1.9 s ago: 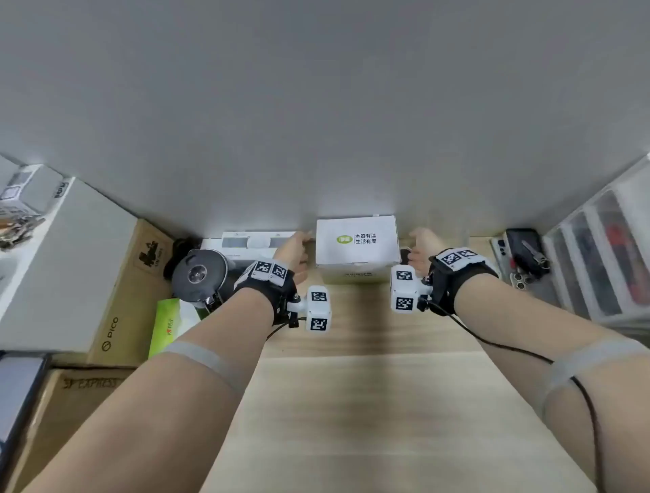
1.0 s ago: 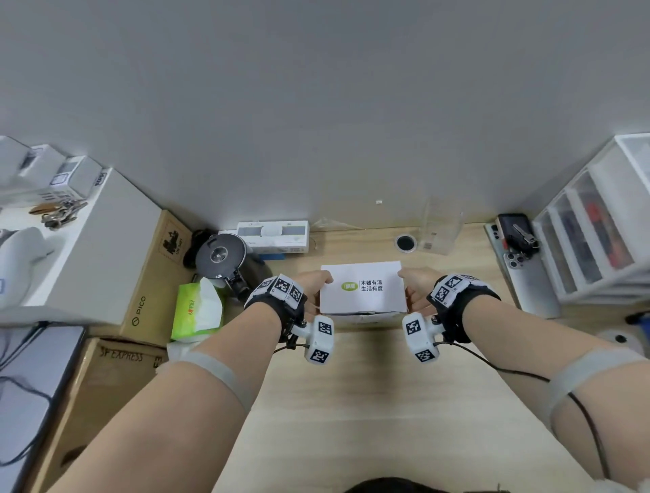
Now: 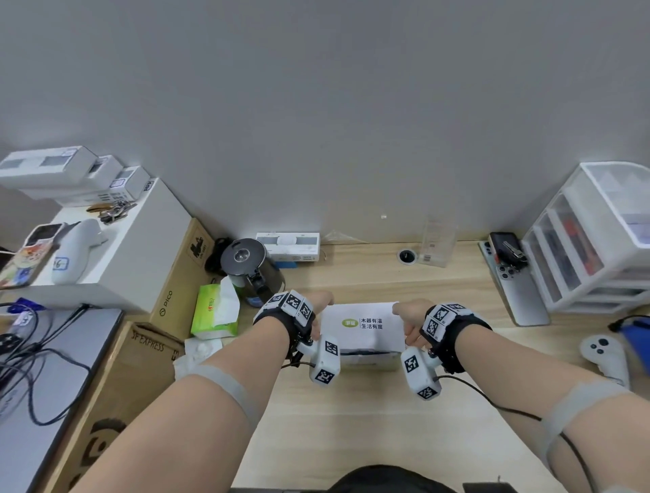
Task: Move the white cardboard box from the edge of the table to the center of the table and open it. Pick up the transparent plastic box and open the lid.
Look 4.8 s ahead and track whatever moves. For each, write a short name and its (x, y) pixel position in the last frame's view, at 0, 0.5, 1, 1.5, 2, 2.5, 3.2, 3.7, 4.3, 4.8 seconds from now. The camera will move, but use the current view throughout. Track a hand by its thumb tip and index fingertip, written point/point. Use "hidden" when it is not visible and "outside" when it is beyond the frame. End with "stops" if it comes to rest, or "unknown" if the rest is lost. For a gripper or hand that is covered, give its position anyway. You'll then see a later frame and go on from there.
transparent plastic box: (437, 244) (437, 244) (437, 244) (437, 244) (437, 244) (437, 244) (440, 232) (407, 237) (335, 289) (312, 366)
left hand: (329, 305)/(322, 318) (314, 247)/(313, 259) (358, 313)/(337, 316) (351, 320)/(315, 310) (314, 317)/(308, 308) (329, 302)/(323, 310) (344, 282)/(332, 294) (395, 253)/(367, 238) (351, 276)/(324, 259) (317, 358)/(316, 340)
right hand: (398, 312)/(406, 328) (401, 254)/(394, 275) (381, 310)/(408, 296) (373, 323)/(399, 307) (414, 303)/(421, 290) (395, 297)/(403, 313) (429, 245)/(433, 252) (422, 206)/(426, 212) (372, 254)/(378, 252) (354, 352)/(350, 325)

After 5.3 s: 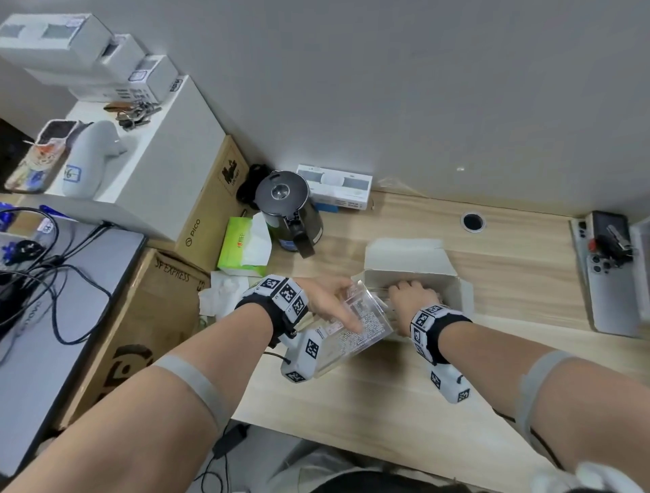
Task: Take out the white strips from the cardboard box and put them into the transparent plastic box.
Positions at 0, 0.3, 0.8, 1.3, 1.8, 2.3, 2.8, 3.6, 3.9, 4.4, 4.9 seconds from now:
transparent plastic box: (350, 325) (351, 325) (353, 330) (356, 331) (365, 305) (387, 299) (404, 300) (400, 292) (403, 295) (374, 307) (357, 329)
bunch of white strips: hidden hidden hidden (389, 307) (410, 290) (431, 268) (420, 288) (405, 284) (406, 287) (380, 298) (365, 321)
left hand: (365, 334)/(362, 303) (367, 332)/(360, 299) (365, 333)/(361, 303) (370, 335)/(364, 305) (376, 306)/(374, 281) (402, 302)/(396, 271) (419, 308)/(413, 274) (411, 304)/(399, 264) (416, 301)/(408, 250) (382, 316)/(391, 286) (360, 332)/(374, 314)
right hand: (403, 327)/(396, 294) (410, 317)/(404, 301) (415, 326)/(399, 302) (418, 327)/(415, 323) (434, 304)/(433, 294) (462, 282)/(454, 272) (454, 290)/(448, 276) (423, 234)/(416, 218) (398, 220)/(394, 225) (423, 272)/(421, 278) (413, 334)/(413, 316)

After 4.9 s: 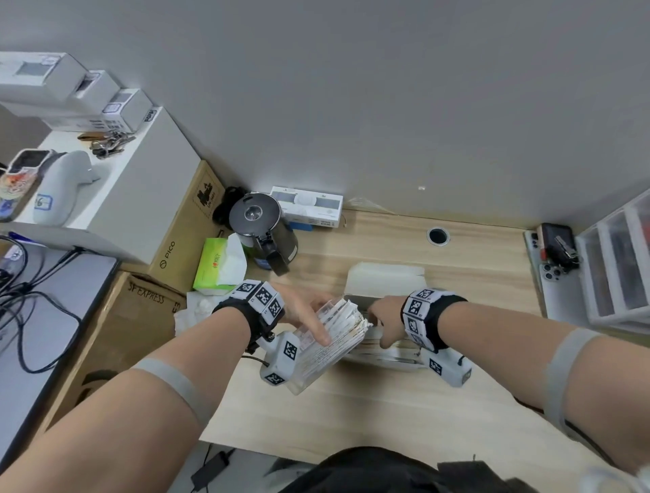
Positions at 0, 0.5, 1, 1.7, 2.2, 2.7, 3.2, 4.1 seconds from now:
left hand: (328, 345)/(343, 327) (331, 347)/(343, 330) (332, 337)/(345, 325) (334, 343)/(346, 327) (333, 344)/(345, 327) (334, 344)/(347, 325) (341, 344)/(349, 326) (339, 344)/(350, 325)
right hand: (382, 345)/(383, 328) (389, 332)/(379, 312) (395, 341)/(382, 315) (396, 341)/(382, 319) (398, 339)/(384, 322) (400, 341)/(391, 333) (398, 342)/(380, 323) (395, 341)/(392, 337)

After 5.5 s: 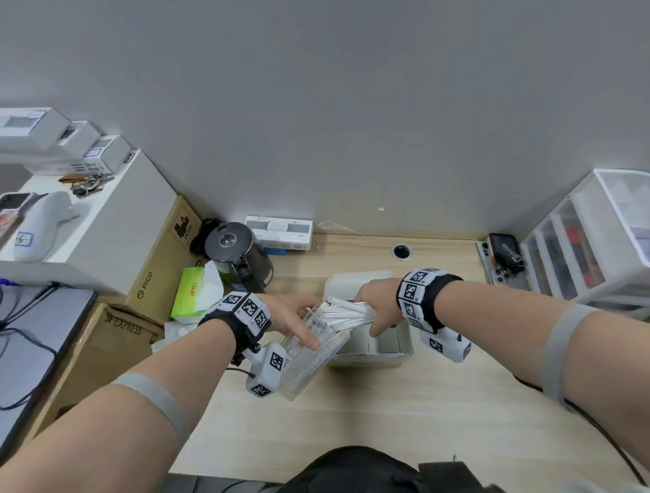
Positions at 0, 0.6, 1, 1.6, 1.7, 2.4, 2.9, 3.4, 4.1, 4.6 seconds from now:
transparent plastic box: (312, 353) (320, 351) (323, 342) (329, 339) (327, 336) (316, 353) stops
bunch of white strips: (347, 313) (331, 327) (336, 309) hidden hidden hidden hidden hidden hidden hidden
left hand: (316, 354)/(333, 325) (319, 348)/(335, 324) (327, 345)/(335, 314) (334, 337)/(337, 303) (332, 338)/(336, 307) (319, 351)/(331, 337) stops
right hand: (374, 331)/(373, 319) (360, 330)/(337, 306) (352, 320)/(334, 280) (310, 271)/(314, 281) (314, 269)/(316, 280) unknown

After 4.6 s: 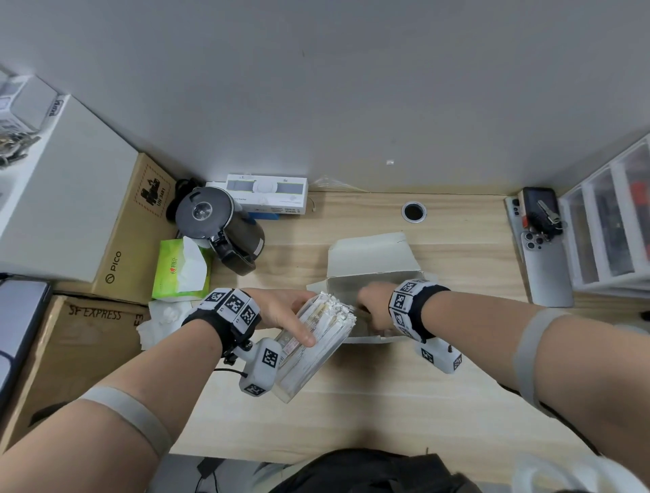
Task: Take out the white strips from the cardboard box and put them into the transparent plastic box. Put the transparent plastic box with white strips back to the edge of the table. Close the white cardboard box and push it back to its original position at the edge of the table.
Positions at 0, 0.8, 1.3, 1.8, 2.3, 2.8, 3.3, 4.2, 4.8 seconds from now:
transparent plastic box: (313, 346) (321, 340) (323, 340) (327, 337) (356, 298) (450, 200) (457, 206) (462, 202) (462, 202)
thin bunch of white strips: hidden (364, 242) (327, 298) hidden hidden hidden hidden hidden hidden
left hand: (315, 346)/(331, 322) (323, 349)/(335, 311) (326, 344)/(341, 305) (337, 336)/(342, 288) (363, 307)/(376, 255) (357, 237)/(339, 226) (343, 255)/(327, 256) (335, 279)/(321, 284) (327, 283)/(325, 286)
right hand: (379, 322)/(379, 319) (357, 250)/(355, 245) (321, 257)/(325, 268) (307, 282)/(311, 266) (360, 292)/(354, 257) (457, 217)/(461, 160) (473, 215)/(467, 179) (424, 258)/(435, 244) (417, 255)/(419, 257)

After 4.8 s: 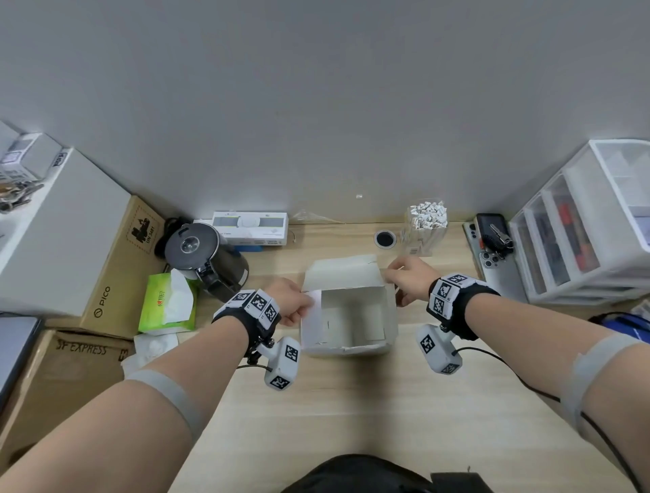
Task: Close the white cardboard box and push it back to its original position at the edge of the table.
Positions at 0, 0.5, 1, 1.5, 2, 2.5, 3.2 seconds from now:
white cardboard box: (347, 312) (344, 309) (345, 293) (342, 305) (338, 299) (343, 294) (338, 230)
left hand: (307, 305)/(305, 308) (305, 299)/(303, 288) (298, 285)/(306, 269) (305, 275)/(298, 286) (306, 310)/(300, 310) (314, 312)/(304, 318) (315, 247)/(310, 249)
right hand: (386, 275)/(388, 277) (382, 294)/(392, 251) (368, 271)/(369, 250) (356, 303)/(359, 265) (357, 322)/(362, 275) (354, 315)/(382, 277) (356, 251)/(373, 239)

